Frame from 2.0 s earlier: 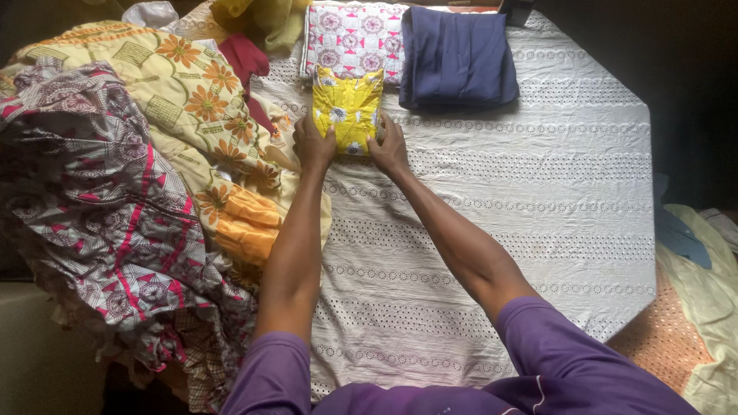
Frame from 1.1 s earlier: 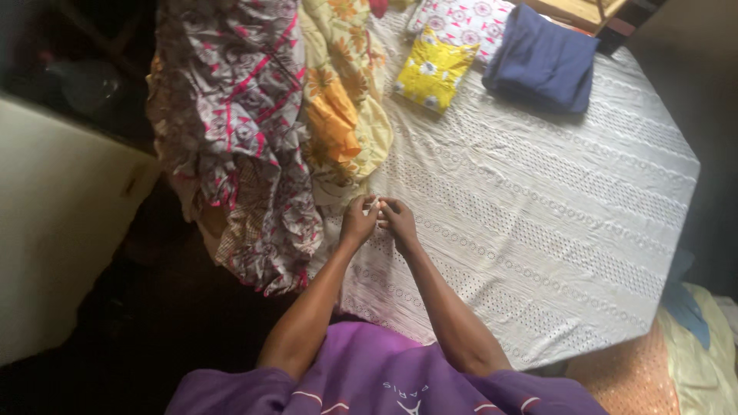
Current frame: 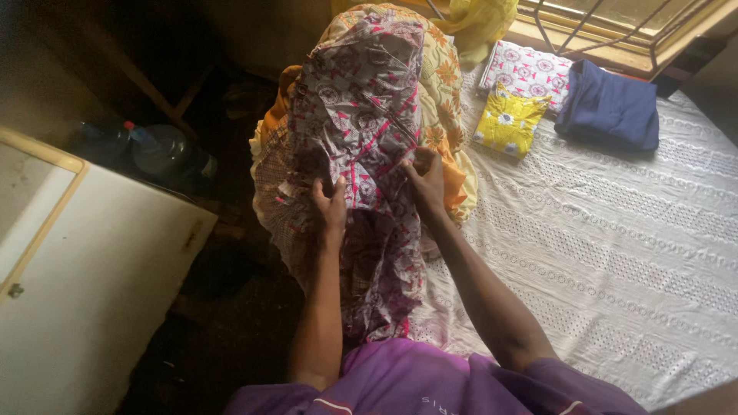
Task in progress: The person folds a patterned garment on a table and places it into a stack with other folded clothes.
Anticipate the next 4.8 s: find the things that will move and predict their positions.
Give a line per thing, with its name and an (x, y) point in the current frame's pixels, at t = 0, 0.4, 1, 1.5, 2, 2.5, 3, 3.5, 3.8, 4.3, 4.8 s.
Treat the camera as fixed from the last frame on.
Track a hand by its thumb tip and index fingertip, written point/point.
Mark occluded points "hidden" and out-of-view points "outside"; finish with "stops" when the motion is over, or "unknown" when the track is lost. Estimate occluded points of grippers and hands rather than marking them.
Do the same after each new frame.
pink and grey patterned blouse: (363, 167) (383, 177) (431, 248) (492, 341) (544, 395) outside outside outside outside outside (570, 412)
left hand: (340, 176)/(318, 176) (357, 212)/(343, 196) (440, 314)/(436, 285) outside/(517, 382) (544, 414)/(543, 383) (556, 390)/(557, 369) outside outside outside outside outside
right hand: (404, 164)/(418, 151) (426, 205)/(423, 196) (460, 333)/(454, 314) (532, 406)/(531, 395) outside outside outside outside outside outside outside

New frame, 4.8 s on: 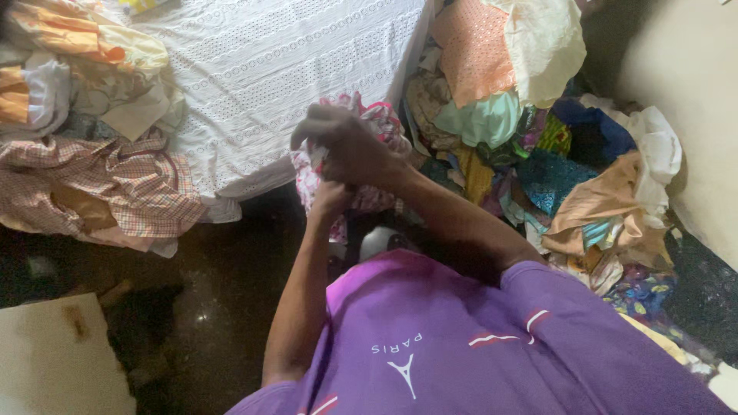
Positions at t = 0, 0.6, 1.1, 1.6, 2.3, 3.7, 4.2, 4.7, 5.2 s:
pink and grey patterned blouse: (360, 161) (369, 202) (354, 194) (332, 186) (318, 214) (346, 190) (322, 190) (325, 198) (333, 193)
left hand: (357, 181)/(361, 167) (386, 187)/(388, 171) (330, 169)/(347, 158) (315, 181)/(260, 139) (309, 178)/(315, 164) (269, 153)/(272, 139) (248, 156)/(253, 159) (240, 169)/(245, 159) (254, 180)/(260, 170)
right hand: (314, 148)/(301, 143) (317, 136)/(303, 114) (370, 163)/(360, 152) (337, 159)/(328, 145) (345, 126)/(338, 129) (412, 193)/(398, 186) (425, 178)/(417, 156) (429, 145)/(416, 170) (421, 169)/(407, 148)

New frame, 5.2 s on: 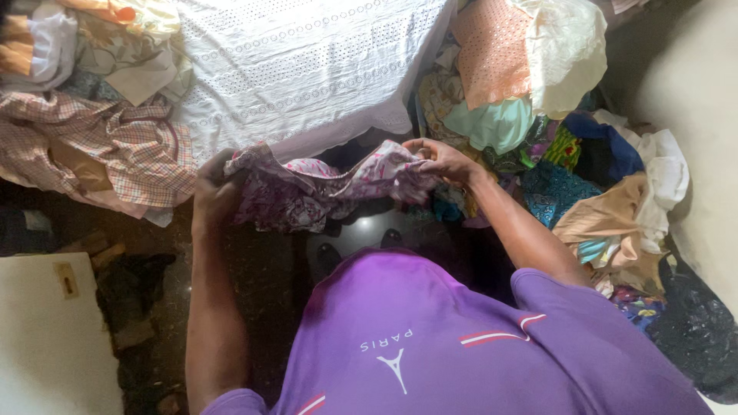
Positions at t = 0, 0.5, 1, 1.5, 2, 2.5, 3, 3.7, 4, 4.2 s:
pink and grey patterned blouse: (326, 188) (343, 186) (355, 158) (311, 49) outside (332, 1) (336, 17) (327, 12) (322, 7) (320, 7)
left hand: (247, 168)/(253, 158) (266, 163)/(266, 156) (273, 132)/(265, 140) outside outside outside outside outside outside outside
right hand: (416, 172)/(404, 149) (416, 151)/(416, 147) (448, 73)/(446, 67) outside outside outside outside outside stops

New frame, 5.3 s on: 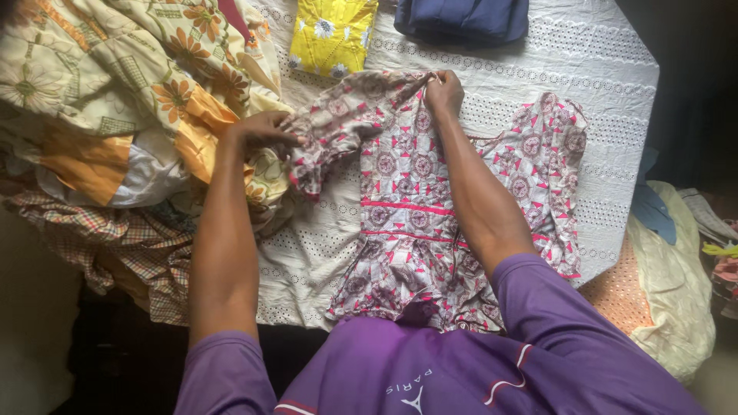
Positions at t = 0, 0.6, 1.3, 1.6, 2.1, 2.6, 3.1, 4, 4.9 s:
pink and grey patterned blouse: (441, 207) (444, 209) (455, 221) (463, 228) (468, 228) (461, 221) (459, 240) (458, 249) (457, 257)
left hand: (303, 143)/(296, 135) (330, 130)/(325, 114) (376, 171)/(366, 173) (378, 173)/(368, 175) (380, 177)/(371, 180) (377, 200)/(367, 199) (389, 272)/(374, 254) (354, 307)/(342, 293) (403, 331)/(410, 321)
right hand: (434, 82)/(432, 81) (444, 90)/(451, 78) (492, 148)/(493, 144) (573, 185)/(569, 170) (585, 219)/(583, 210) (557, 218)/(554, 221) (528, 269)/(533, 270) (520, 326)/(515, 311) (418, 308)/(427, 286)

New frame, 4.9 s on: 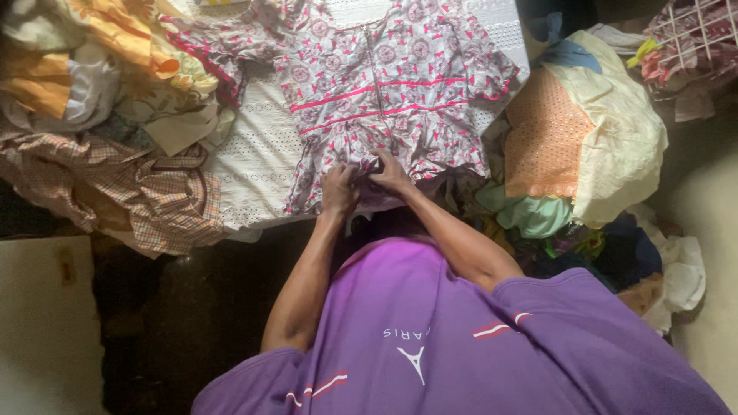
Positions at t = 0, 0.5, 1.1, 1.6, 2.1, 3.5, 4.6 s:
pink and grey patterned blouse: (378, 95) (379, 96) (373, 92) (374, 92) (384, 79) (374, 85) (405, 51)
left hand: (357, 179)/(359, 167) (336, 179)/(342, 177) (357, 199)/(358, 192) (364, 162)/(359, 160) (418, 116)/(414, 113) (429, 11)/(425, 3) (496, 17)/outside
right hand: (373, 170)/(373, 147) (363, 179)/(359, 161) (378, 192)/(371, 181) (416, 134)/(414, 126) (501, 34)/(502, 32) (509, 34)/(516, 20) outside

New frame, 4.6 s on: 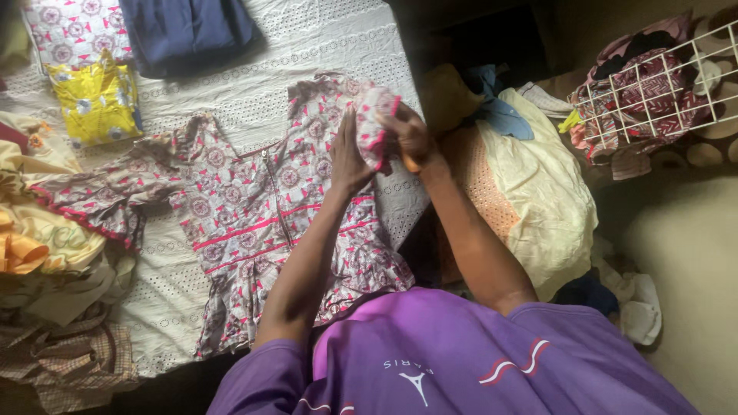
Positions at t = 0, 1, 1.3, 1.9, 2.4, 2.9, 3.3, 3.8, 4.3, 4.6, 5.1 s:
pink and grey patterned blouse: (283, 213) (264, 224) (269, 219) (248, 210) (255, 208) (257, 212) (258, 219) (261, 220) (268, 233) stops
left hand: (381, 149)/(352, 117) (279, 155)/(262, 131) (249, 148)/(258, 151) (295, 153)/(302, 162) (285, 129)/(292, 134) (283, 174)/(275, 166) (299, 210)/(300, 191) (301, 205)/(305, 190) (324, 252)/(309, 245) (336, 273)/(332, 267) (335, 277)/(324, 260)
right hand: (377, 115)/(370, 103) (328, 195)/(333, 193) (303, 196)/(305, 193) (294, 205)/(296, 190) (303, 219)/(296, 194) (303, 219)/(301, 200) (307, 229)/(309, 208) (345, 277)/(346, 247) (341, 307)/(340, 294) (350, 277)/(360, 264) (353, 274)/(354, 274)

